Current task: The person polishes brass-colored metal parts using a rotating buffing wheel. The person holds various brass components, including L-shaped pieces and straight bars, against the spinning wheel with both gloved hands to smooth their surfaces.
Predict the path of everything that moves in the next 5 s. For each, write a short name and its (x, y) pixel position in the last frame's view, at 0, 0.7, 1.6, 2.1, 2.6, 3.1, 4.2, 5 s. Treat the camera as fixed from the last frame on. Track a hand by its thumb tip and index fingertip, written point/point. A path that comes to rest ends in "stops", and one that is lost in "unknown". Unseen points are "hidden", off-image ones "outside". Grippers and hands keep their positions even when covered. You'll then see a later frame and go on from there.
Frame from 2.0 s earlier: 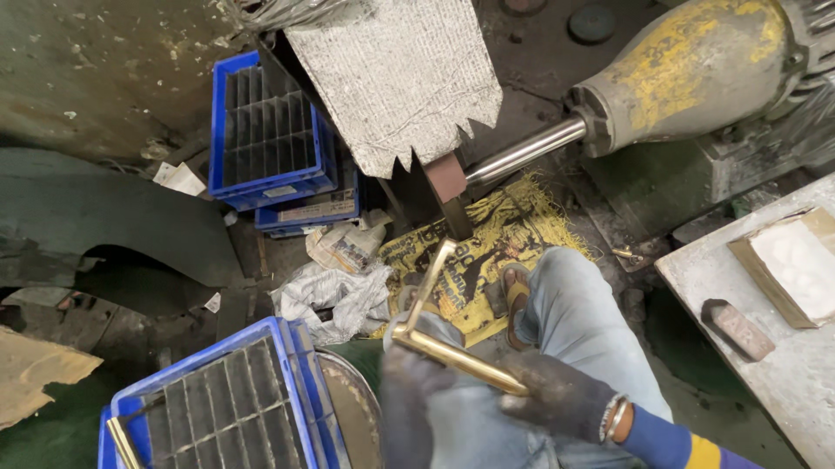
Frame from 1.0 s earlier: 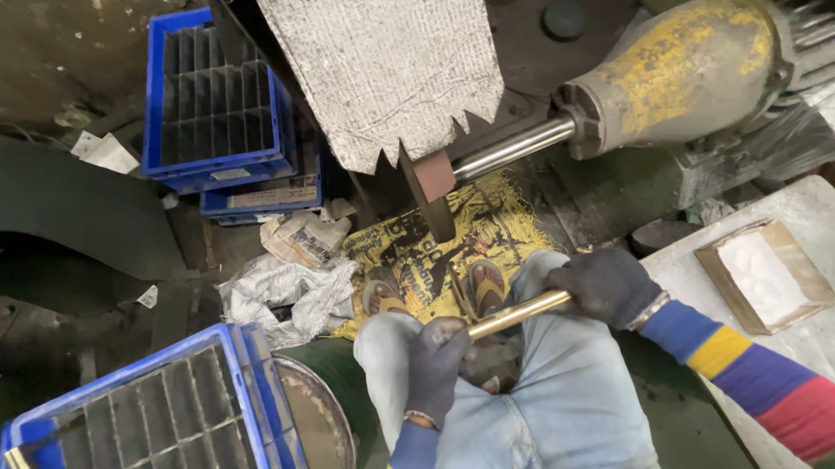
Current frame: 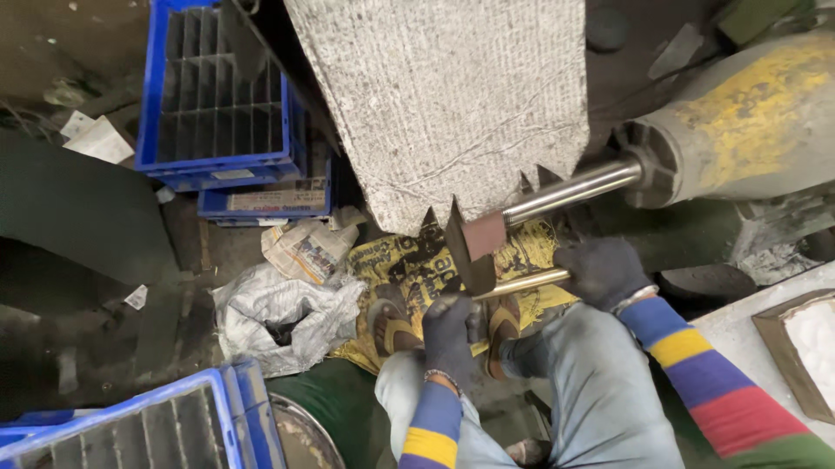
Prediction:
L-shaped brass faucet piece: (511, 287) (554, 437) (548, 466) (550, 417) (498, 354) (498, 339) (500, 323) (493, 312)
left hand: (467, 303)/(467, 307) (449, 414)/(454, 387) (426, 420)/(456, 376) (431, 418)/(460, 369) (439, 329)/(449, 312) (461, 317)/(474, 303) (464, 287)/(472, 290) (466, 279)/(471, 276)
right hand: (560, 277)/(565, 268) (620, 435)/(631, 407) (602, 456)/(615, 439) (520, 451)/(513, 426) (499, 422)/(493, 409) (486, 394)/(492, 392) (470, 352)/(476, 350) (468, 339)/(477, 339)

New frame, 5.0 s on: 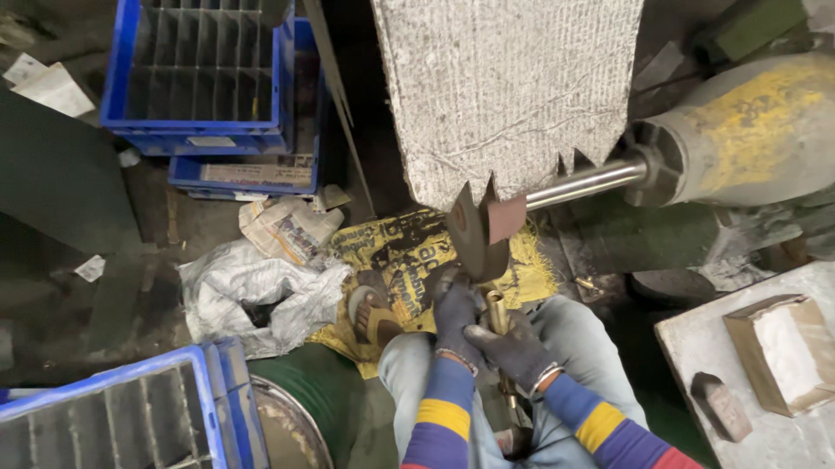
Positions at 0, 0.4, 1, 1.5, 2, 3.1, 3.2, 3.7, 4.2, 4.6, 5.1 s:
L-shaped brass faucet piece: (494, 306) (496, 307) (493, 305) (475, 295) (485, 379) (487, 328) (481, 324) (492, 306) (489, 288) (494, 356) (511, 389)
left hand: (466, 271)/(471, 268) (462, 283)/(469, 281) (461, 277)/(466, 278) (446, 277)/(457, 278) (450, 357)/(455, 342) (474, 290)/(482, 288) (470, 287)/(476, 284) (462, 271)/(469, 272) (450, 265)/(460, 264) (444, 324)/(453, 313) (464, 356)/(466, 343)
right hand: (469, 332)/(477, 333) (468, 329)/(477, 331) (466, 329)/(479, 335) (457, 329)/(470, 324) (494, 438)/(484, 411) (490, 382)/(488, 367) (488, 372)/(489, 360) (486, 332)/(497, 332) (478, 314)/(484, 314) (487, 411)/(483, 392) (497, 443)/(499, 426)

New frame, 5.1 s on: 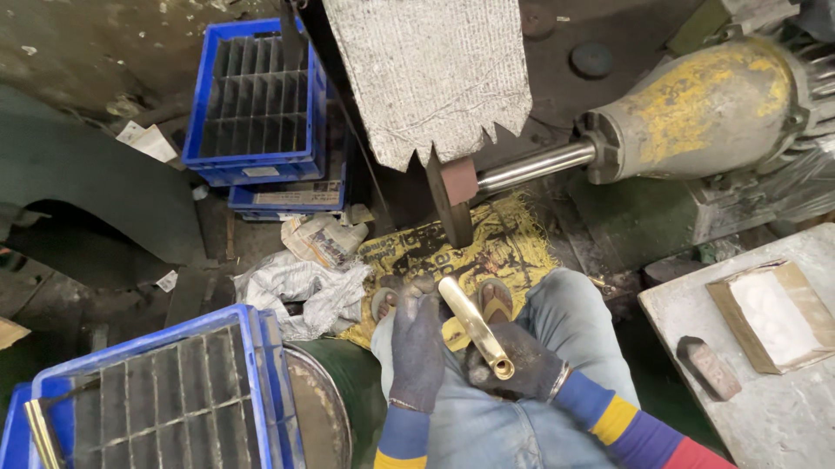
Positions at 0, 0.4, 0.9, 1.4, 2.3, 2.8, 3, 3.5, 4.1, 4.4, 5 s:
L-shaped brass faucet piece: (476, 328) (484, 306) (462, 282) (460, 277) (460, 260) (477, 313) (485, 313) (546, 324) (502, 327) (489, 309) (482, 266)
left hand: (433, 297)/(435, 287) (424, 296)/(428, 287) (399, 318)/(410, 305) (409, 310)/(411, 300) (409, 286)/(416, 280) (405, 322)/(409, 307) (416, 322)/(421, 310) (512, 346)/(507, 333) (480, 336)/(475, 329) (476, 314)/(473, 310) (472, 272)/(471, 272)
right hand: (470, 377)/(473, 366) (485, 335)/(478, 329) (484, 296)/(480, 300) (485, 296)/(470, 282) (463, 264)/(470, 281) (492, 331)/(484, 321) (509, 340)/(492, 321) (493, 388)/(507, 333) (591, 315)/(558, 331) (562, 304)/(538, 312) (537, 252)/(528, 268)

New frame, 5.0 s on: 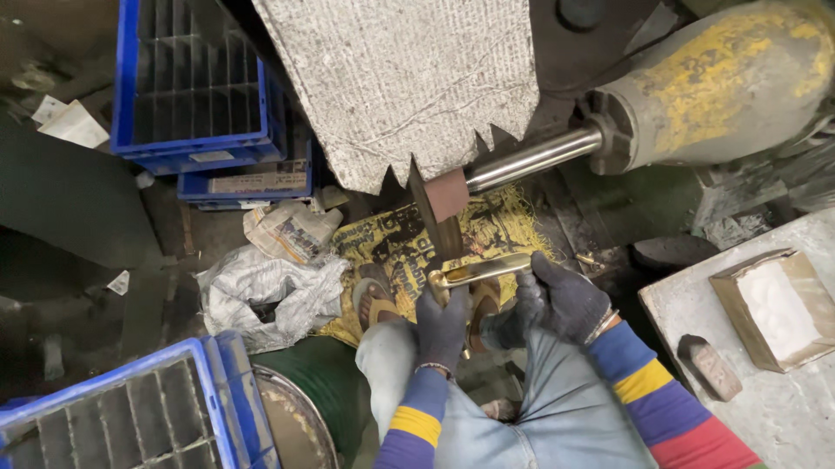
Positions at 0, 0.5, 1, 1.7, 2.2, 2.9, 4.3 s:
L-shaped brass faucet piece: (472, 272) (468, 262) (458, 262) (478, 316) (450, 333) (450, 334) (430, 277)
left hand: (461, 281)/(460, 278) (458, 276)/(460, 282) (460, 273)/(461, 280) (465, 331)/(473, 316) (496, 331)/(491, 317) (443, 377)/(428, 361) (408, 303)/(392, 293)
right hand: (535, 254)/(525, 274) (532, 242)/(521, 258) (527, 242)/(521, 251) (525, 350)/(526, 336) (447, 405)/(448, 376) (455, 371)/(448, 360) (424, 313)/(424, 298)

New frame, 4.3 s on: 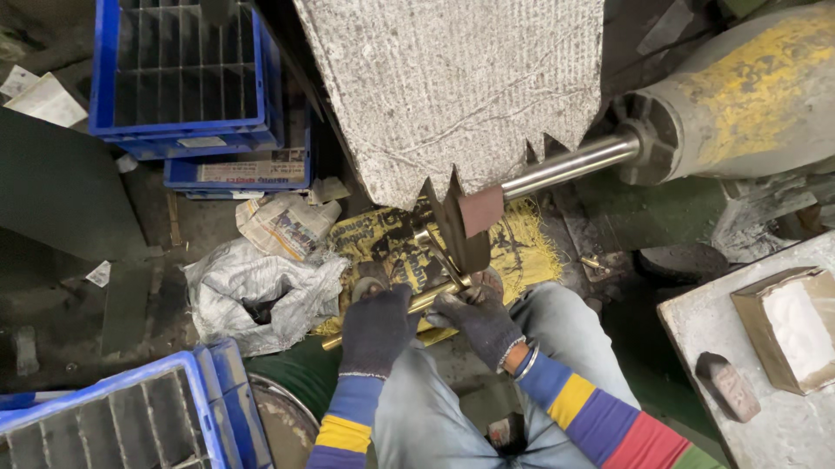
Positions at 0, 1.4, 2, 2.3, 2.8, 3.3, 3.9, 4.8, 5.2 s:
L-shaped brass faucet piece: (444, 284) (441, 286) (467, 342) (456, 327) (448, 284) (456, 311) (460, 416) (502, 353) (549, 275)
left hand: (421, 313)/(403, 301) (434, 328)/(407, 331) (439, 358)/(421, 350) (423, 340)/(413, 334) (426, 301)/(410, 293) (435, 336)/(413, 317) (437, 443)/(409, 428) outside/(358, 461) outside
right hand: (435, 322)/(435, 306) (441, 288)/(436, 299) (472, 347)/(476, 369) (469, 331)/(469, 347) (464, 306)/(465, 314) (487, 353)/(482, 353) outside (505, 420)/(488, 409) (523, 369)/(511, 355)

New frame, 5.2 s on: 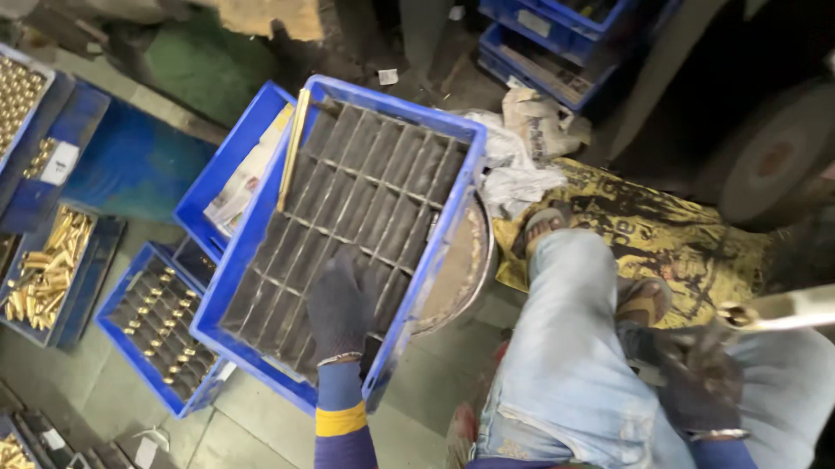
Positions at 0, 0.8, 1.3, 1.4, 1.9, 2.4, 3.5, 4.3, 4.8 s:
L-shaped brass faucet piece: (770, 315) (751, 294) (732, 278) (729, 274) (678, 282) (661, 276) (667, 343) (663, 353) (625, 311)
short steel rod: hidden (446, 231) hidden hidden hidden hidden hidden (396, 244) (550, 302)
left hand: (369, 270)/(350, 252) (442, 257)/(439, 252) (441, 234)/(442, 232) (440, 236)/(440, 235) (434, 237)/(433, 235) (437, 238)/(438, 237) (489, 244)/(489, 238) (398, 228)/(397, 219) (520, 308)/(527, 287)
right hand: (661, 369)/(659, 351) (676, 355)/(682, 343) (655, 357)/(653, 346) (650, 361)/(650, 342) (621, 349)/(627, 328) (619, 345)/(622, 337) (641, 357)/(647, 338) (630, 359)/(633, 344) (633, 355)/(636, 342)

